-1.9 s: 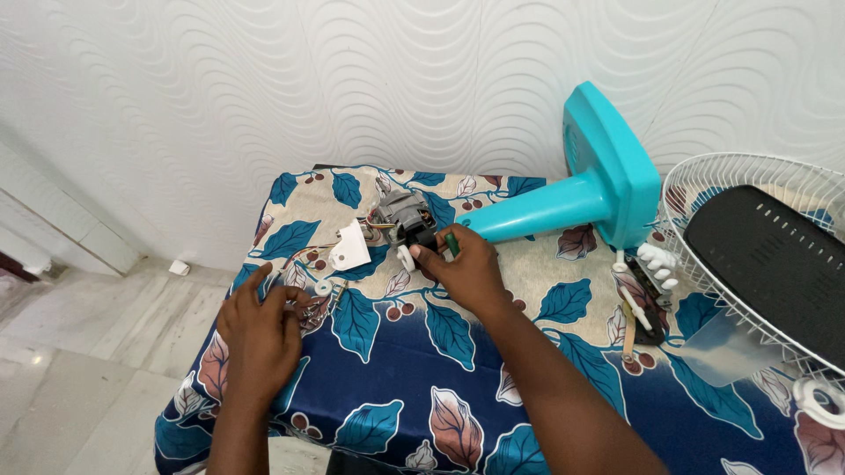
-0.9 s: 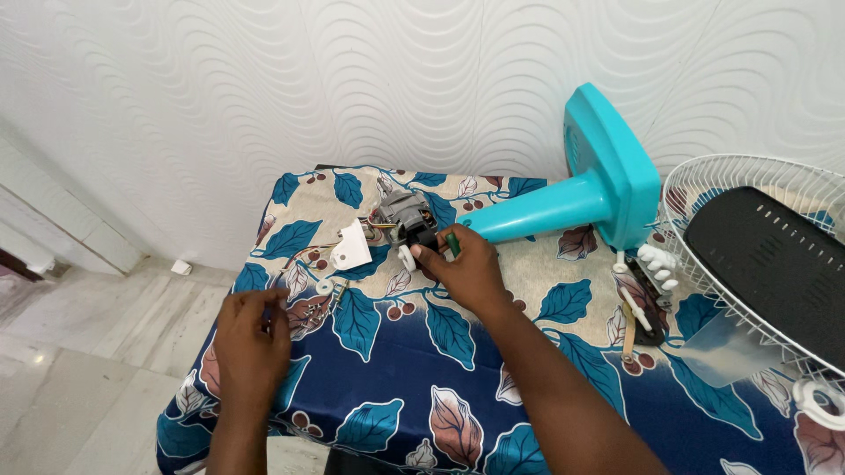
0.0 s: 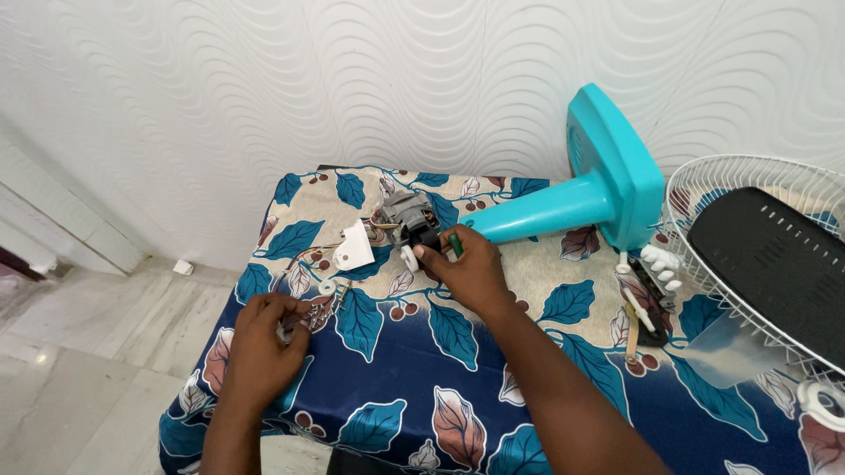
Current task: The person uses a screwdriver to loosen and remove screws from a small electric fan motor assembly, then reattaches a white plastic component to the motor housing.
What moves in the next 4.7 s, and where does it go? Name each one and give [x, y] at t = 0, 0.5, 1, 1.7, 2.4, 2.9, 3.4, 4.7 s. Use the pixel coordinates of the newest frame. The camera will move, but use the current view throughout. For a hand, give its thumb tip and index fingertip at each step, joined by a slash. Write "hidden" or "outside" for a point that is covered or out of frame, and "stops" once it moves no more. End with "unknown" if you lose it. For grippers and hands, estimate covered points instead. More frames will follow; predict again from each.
left hand: [300, 327]/[302, 312] [289, 322]/[298, 309] [315, 319]/[329, 284] [294, 323]/[312, 297] [268, 328]/[294, 309] [308, 333]/[300, 307] [302, 323]/[293, 316] [307, 312]/[297, 308]
right hand: [416, 250]/[438, 254] [416, 249]/[437, 252] [415, 249]/[437, 253] [416, 249]/[436, 251] [414, 250]/[437, 252] [415, 250]/[436, 251] [416, 251]/[438, 254] [431, 232]/[440, 253]

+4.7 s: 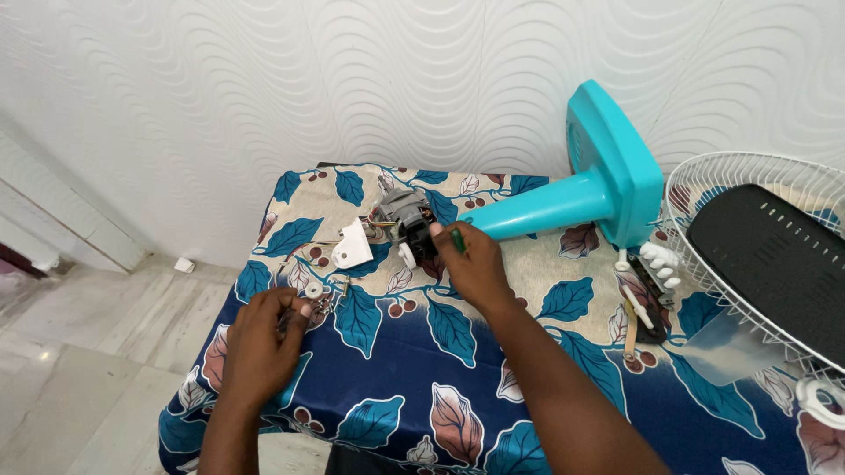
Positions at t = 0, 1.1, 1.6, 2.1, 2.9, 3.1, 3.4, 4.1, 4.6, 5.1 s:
small metal screw: hidden hidden hidden hidden hidden hidden [317, 302] [429, 246] [431, 241] [434, 226]
left hand: [307, 309]/[298, 305] [297, 303]/[287, 306] [304, 309]/[296, 298] [298, 312]/[295, 296] [303, 309]/[299, 304] [303, 312]/[300, 305] [308, 313]/[302, 304] [420, 254]/[424, 245] [422, 241]/[426, 233] [424, 243]/[414, 227]
right hand: [432, 230]/[441, 251] [420, 246]/[433, 242] [429, 243]/[440, 231] [440, 235]/[452, 224] [427, 242]/[447, 238] [426, 241]/[446, 238] [434, 229]/[449, 234] [436, 246]/[434, 236] [437, 246]/[435, 240] [439, 234]/[442, 224]

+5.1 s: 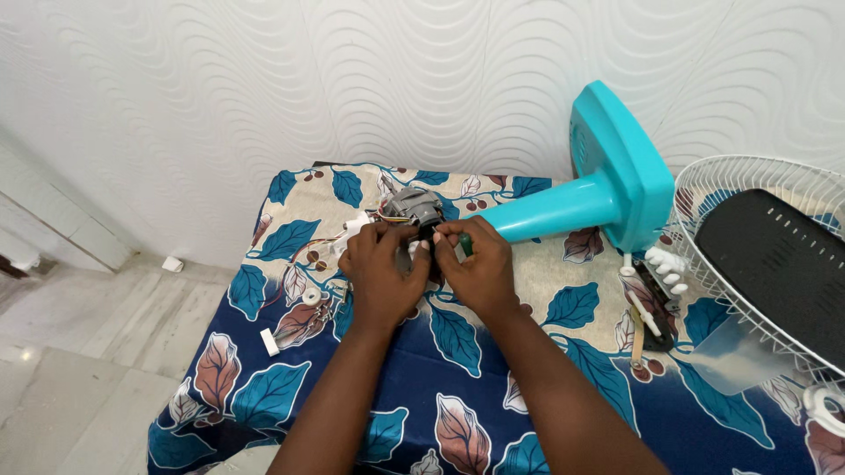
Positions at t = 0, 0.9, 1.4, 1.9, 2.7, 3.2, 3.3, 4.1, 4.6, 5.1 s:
green-handled screwdriver: [465, 244] [449, 240] [460, 230] [477, 229] [474, 235] [447, 236] stops
left hand: [424, 248]/[413, 231] [421, 234]/[415, 235] [420, 237]/[415, 236] [450, 262]/[417, 233] [444, 244]/[405, 226] stops
right hand: [440, 239]/[442, 228] [430, 240]/[438, 230] [429, 232]/[439, 222] [457, 211]/[454, 221] [480, 206]/[469, 224] [441, 238]/[453, 234] [438, 255]/[450, 238] [445, 247]/[455, 239] stops

